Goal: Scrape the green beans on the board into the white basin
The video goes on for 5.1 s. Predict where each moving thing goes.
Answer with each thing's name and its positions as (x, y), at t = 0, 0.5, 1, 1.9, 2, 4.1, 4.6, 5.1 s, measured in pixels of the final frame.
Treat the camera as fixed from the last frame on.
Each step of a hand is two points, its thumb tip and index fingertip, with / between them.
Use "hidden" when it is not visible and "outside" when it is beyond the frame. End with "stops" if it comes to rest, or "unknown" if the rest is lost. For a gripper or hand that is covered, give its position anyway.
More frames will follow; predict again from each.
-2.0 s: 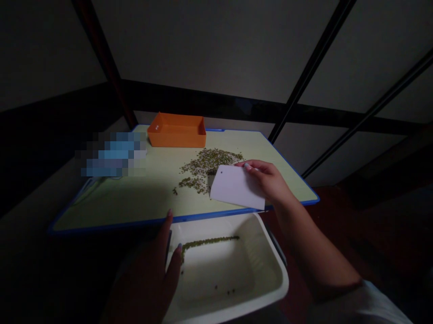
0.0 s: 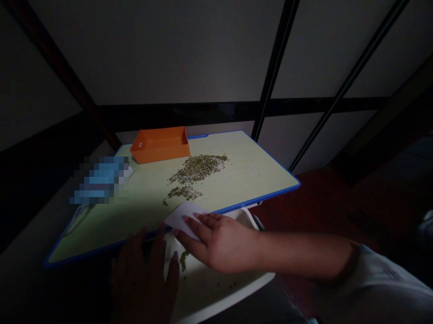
white plastic scraper: (187, 220) (194, 216) (207, 210) (211, 206) (211, 206) (233, 174) (243, 170) (264, 162)
right hand: (198, 250)/(177, 234) (206, 243)/(184, 229) (217, 236)/(197, 223) (220, 231)/(202, 218) (221, 230)/(203, 217) (234, 190)/(223, 175) (250, 175)/(239, 161) (281, 158)/(274, 149)

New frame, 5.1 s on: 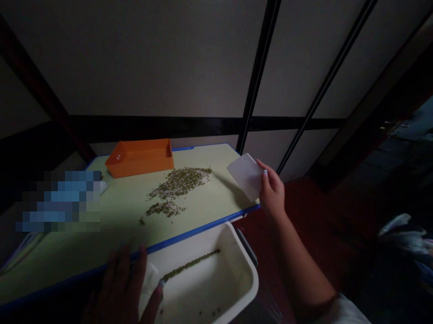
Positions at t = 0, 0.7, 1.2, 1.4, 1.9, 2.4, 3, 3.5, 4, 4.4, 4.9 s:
white plastic scraper: (247, 176) (213, 193) (212, 196) (213, 196) (212, 197) (212, 200) (188, 224) (189, 226) (188, 223) (186, 218) (199, 209)
right hand: (262, 173)/(255, 164) (221, 176)/(217, 176) (220, 179)/(216, 180) (220, 179)/(216, 180) (219, 181)/(214, 181) (220, 181)/(215, 182) (211, 238)/(193, 226) (196, 251)/(181, 241) (195, 249)/(180, 235) (190, 245)/(175, 229) (200, 231)/(188, 215)

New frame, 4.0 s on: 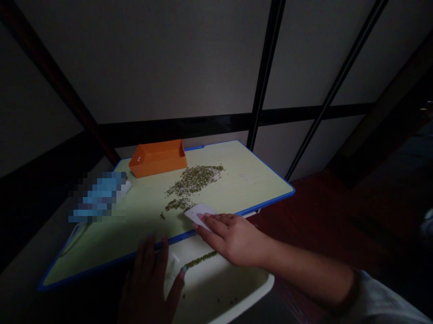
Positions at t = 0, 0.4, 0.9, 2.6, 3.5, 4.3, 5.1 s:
white plastic scraper: (202, 216) (200, 212) (212, 203) (239, 183) (205, 181) (212, 183) (211, 189)
right hand: (210, 239)/(196, 227) (205, 237)/(191, 221) (214, 224)/(202, 209) (251, 189)/(240, 174) (206, 170)/(205, 167) (211, 173)/(211, 170) (209, 179)/(209, 176)

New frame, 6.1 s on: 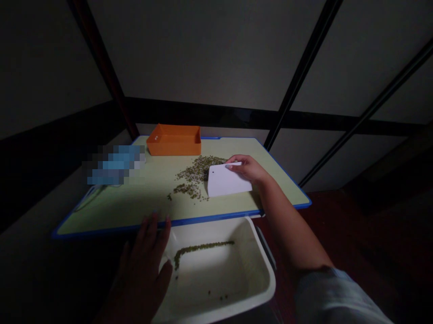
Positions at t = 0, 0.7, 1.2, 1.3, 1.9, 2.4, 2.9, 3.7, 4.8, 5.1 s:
white plastic scraper: (229, 179) (226, 182) (224, 184) (224, 184) (224, 183) (228, 183) (222, 185) (225, 195) (228, 189) (231, 193)
right hand: (227, 168)/(228, 166) (224, 170)/(224, 168) (222, 171)/(222, 170) (222, 172)/(222, 170) (224, 170)/(222, 168) (225, 171)/(226, 169) (221, 174)/(222, 173) (222, 184)/(224, 183) (229, 175)/(230, 177) (228, 180)/(232, 181)

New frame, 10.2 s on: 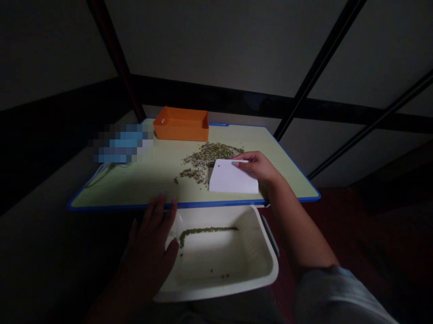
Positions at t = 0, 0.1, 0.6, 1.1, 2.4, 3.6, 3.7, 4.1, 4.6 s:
white plastic scraper: (233, 176) (234, 176) (233, 176) (228, 175) (227, 187) (232, 175) stops
right hand: (233, 164)/(231, 163) (234, 164)/(231, 163) (233, 163)/(231, 161) (230, 165)/(227, 161) (227, 172)/(221, 167) (233, 164)/(229, 161) stops

